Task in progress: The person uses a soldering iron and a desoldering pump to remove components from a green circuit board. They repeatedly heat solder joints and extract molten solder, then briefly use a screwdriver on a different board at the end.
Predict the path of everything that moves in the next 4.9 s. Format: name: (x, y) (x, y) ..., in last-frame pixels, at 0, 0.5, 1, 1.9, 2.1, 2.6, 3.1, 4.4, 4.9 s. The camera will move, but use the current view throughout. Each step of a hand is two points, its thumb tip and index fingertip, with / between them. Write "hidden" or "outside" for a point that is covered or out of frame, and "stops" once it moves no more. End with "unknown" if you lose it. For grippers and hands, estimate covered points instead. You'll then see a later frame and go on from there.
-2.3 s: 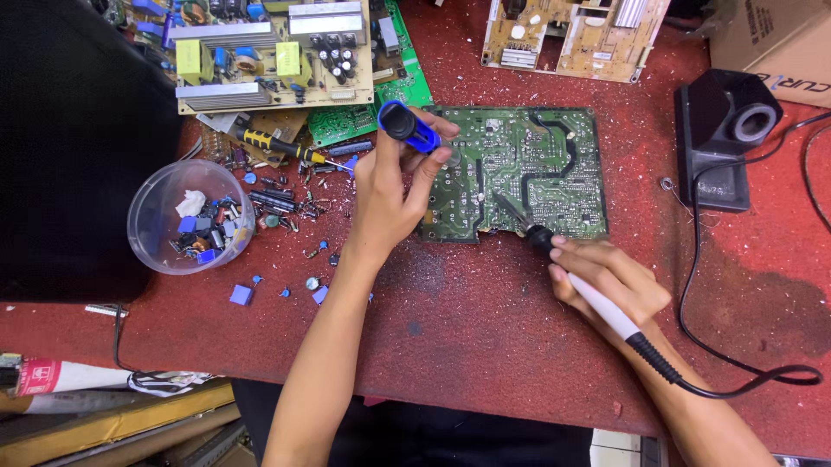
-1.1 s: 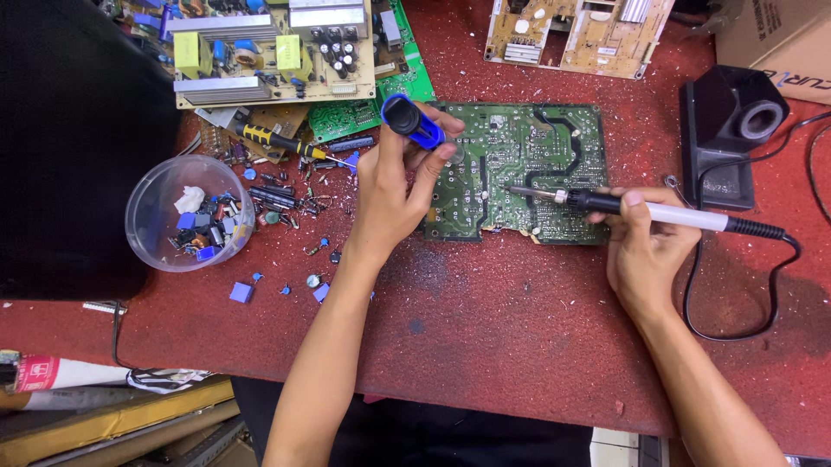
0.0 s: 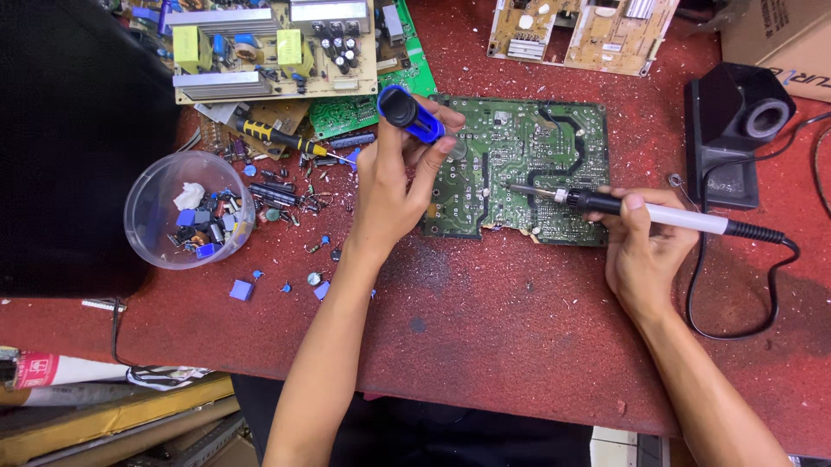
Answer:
blue desoldering pump: (419, 122) (420, 122) (414, 121) (334, 137) (340, 127) (329, 130) (367, 105) (423, 121) (426, 122)
left hand: (448, 140)/(435, 113) (448, 142)/(433, 113) (437, 133)/(429, 107) (356, 136)/(319, 85) (263, 106)/(337, 92) (276, 100)/(301, 103) (355, 97)/(363, 64) (451, 139)/(445, 108) (452, 139)/(446, 110)
right hand: (632, 198)/(628, 198) (629, 189)/(626, 197) (635, 186)/(631, 197) (622, 186)/(616, 186) (625, 186)/(619, 187) (622, 186)/(619, 182) (614, 191)/(614, 186) (621, 189)/(618, 191) (629, 189)/(622, 194)

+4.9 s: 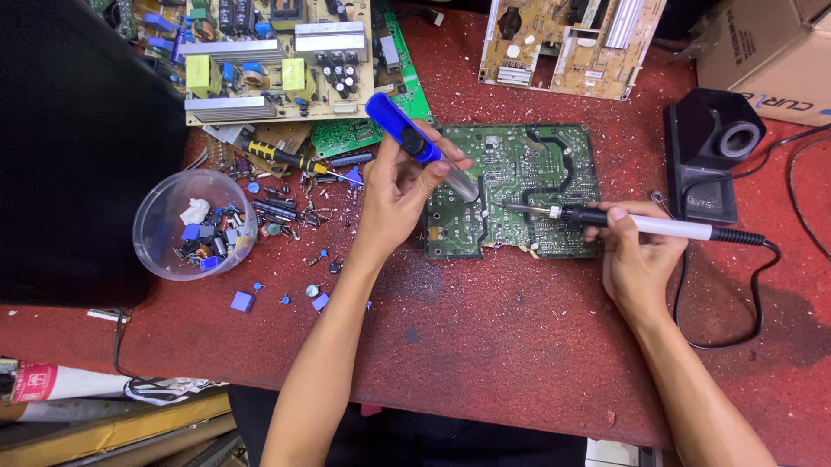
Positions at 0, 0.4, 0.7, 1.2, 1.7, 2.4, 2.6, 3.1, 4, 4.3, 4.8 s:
blue desoldering pump: (422, 147) (424, 148) (422, 147) (422, 147) (423, 147) (427, 152) (428, 152) (426, 151) (427, 152) (431, 156) (440, 164)
white and black soldering iron: (628, 222) (632, 221) (633, 222) (632, 223) (634, 225) (550, 313) (548, 314) (553, 314) (555, 309) (582, 307) (597, 299)
left hand: (446, 162)/(440, 136) (450, 161)/(442, 136) (447, 162)/(441, 135) (446, 162)/(440, 135) (446, 163)/(440, 135) (457, 166)/(445, 143) (458, 167)/(446, 144) (457, 166)/(445, 143) (460, 167)/(448, 142) (460, 171)/(450, 145) (469, 181)/(458, 151)
right hand: (615, 208)/(609, 213) (619, 207)/(610, 211) (618, 206)/(612, 210) (618, 208)/(612, 212) (616, 211)/(610, 215) (521, 285)/(520, 288) (519, 289)/(519, 287) (526, 291)/(526, 288) (527, 279)/(525, 281) (550, 277)/(548, 278) (567, 273)/(565, 272)

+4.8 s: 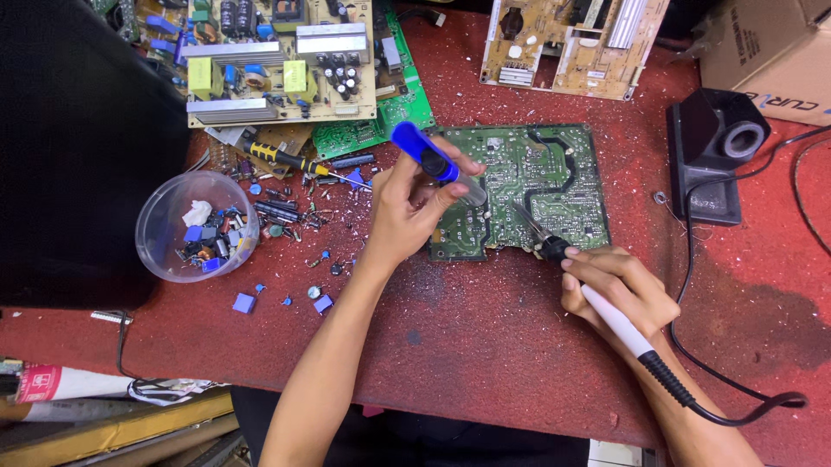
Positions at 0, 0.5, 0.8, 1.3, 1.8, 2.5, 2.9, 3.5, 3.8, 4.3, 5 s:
blue desoldering pump: (439, 163) (454, 177) (458, 176) (429, 164) stops
white and black soldering iron: (596, 298) (599, 297) (603, 295) (595, 288) (576, 298) (553, 307) (576, 297) (631, 234) (629, 233) stops
left hand: (468, 181)/(457, 150) (486, 194)/(475, 165) (489, 194)/(482, 172) (466, 180)/(451, 158) stops
right hand: (566, 272)/(565, 272) (570, 273)/(568, 272) (565, 267)/(566, 268) (562, 263)/(563, 264) (545, 272)/(547, 273) (527, 281)/(527, 284) (543, 288)/(546, 280) (619, 218)/(614, 224) (617, 218)/(613, 222) (616, 218)/(611, 223) (603, 215)/(596, 216)

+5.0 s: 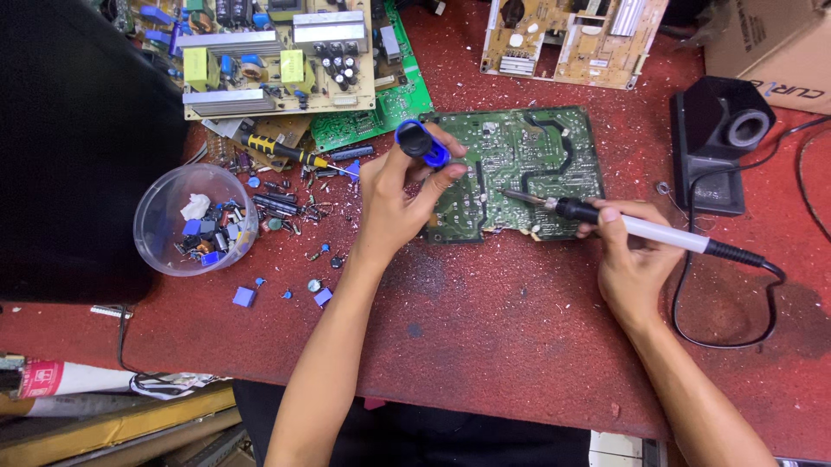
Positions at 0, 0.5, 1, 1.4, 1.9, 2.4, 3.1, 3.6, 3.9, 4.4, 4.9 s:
blue desoldering pump: (430, 149) (427, 147) (428, 149) (429, 148) (431, 150) (432, 150) (432, 150) (433, 151) (433, 150) (435, 150) (391, 129)
white and black soldering iron: (627, 224) (634, 218) (629, 230) (556, 302) (549, 310) (547, 303) (551, 304) (538, 300) (538, 312) (552, 304) (592, 277)
left hand: (464, 165)/(450, 145) (462, 164)/(446, 142) (462, 167)/(446, 145) (462, 163)/(447, 142) (466, 165)/(451, 143) (465, 164)/(448, 142) (465, 165)/(448, 143) (469, 167)/(452, 144) (467, 165)/(452, 144) (469, 166)/(452, 146) (401, 130)/(405, 112)
right hand: (607, 205)/(599, 207) (620, 203)/(614, 204) (611, 214)/(605, 217) (529, 274)/(526, 274) (524, 284)/(522, 281) (523, 277)/(522, 276) (526, 277)/(526, 276) (518, 270)/(517, 277) (518, 291)/(515, 291) (527, 279)/(526, 276) (558, 258)/(560, 257)

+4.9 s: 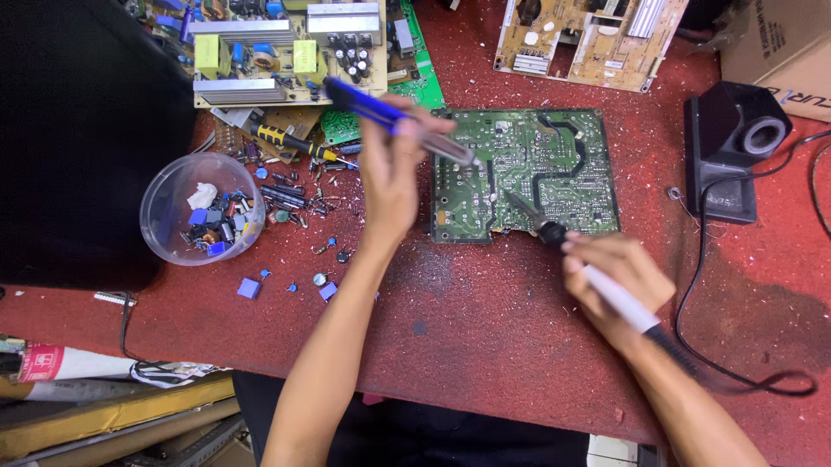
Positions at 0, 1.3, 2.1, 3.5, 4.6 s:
blue desoldering pump: (400, 122) (349, 132) (448, 142) (439, 138) (435, 136)
white and black soldering iron: (597, 278) (578, 294) (639, 267) (642, 232) (643, 226)
left hand: (410, 123)/(414, 105) (313, 116)/(315, 120) (458, 158)/(462, 126) (456, 153)/(454, 130) (455, 150)/(453, 127)
right hand: (563, 257)/(565, 257) (549, 268)/(551, 269) (613, 241)/(615, 233) (628, 215)/(621, 218) (627, 208)/(622, 213)

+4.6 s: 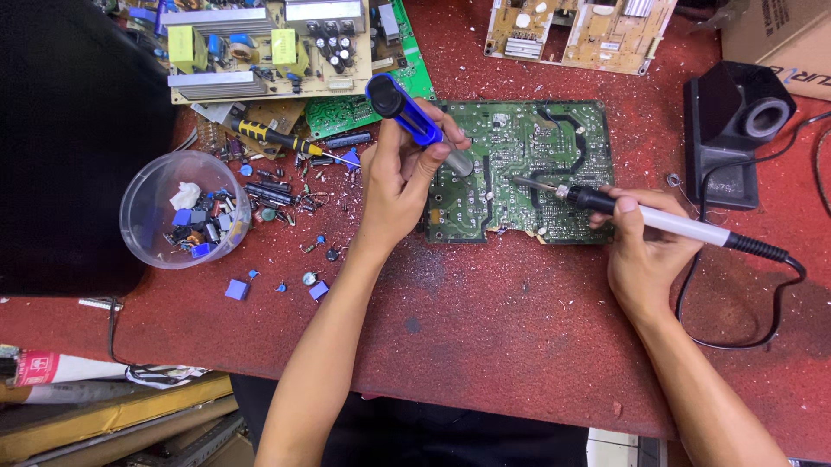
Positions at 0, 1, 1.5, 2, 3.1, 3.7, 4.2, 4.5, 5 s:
white and black soldering iron: (643, 215) (636, 243) (620, 252) (548, 292) (611, 241) (585, 273) (600, 259) (623, 234) (634, 207)
right hand: (625, 197)/(620, 201) (610, 221)/(607, 223) (595, 229)/(594, 227) (526, 269)/(526, 255) (581, 216)/(583, 216) (550, 241)/(554, 247) (573, 240)/(569, 241) (600, 210)/(595, 216) (616, 190)/(608, 185)

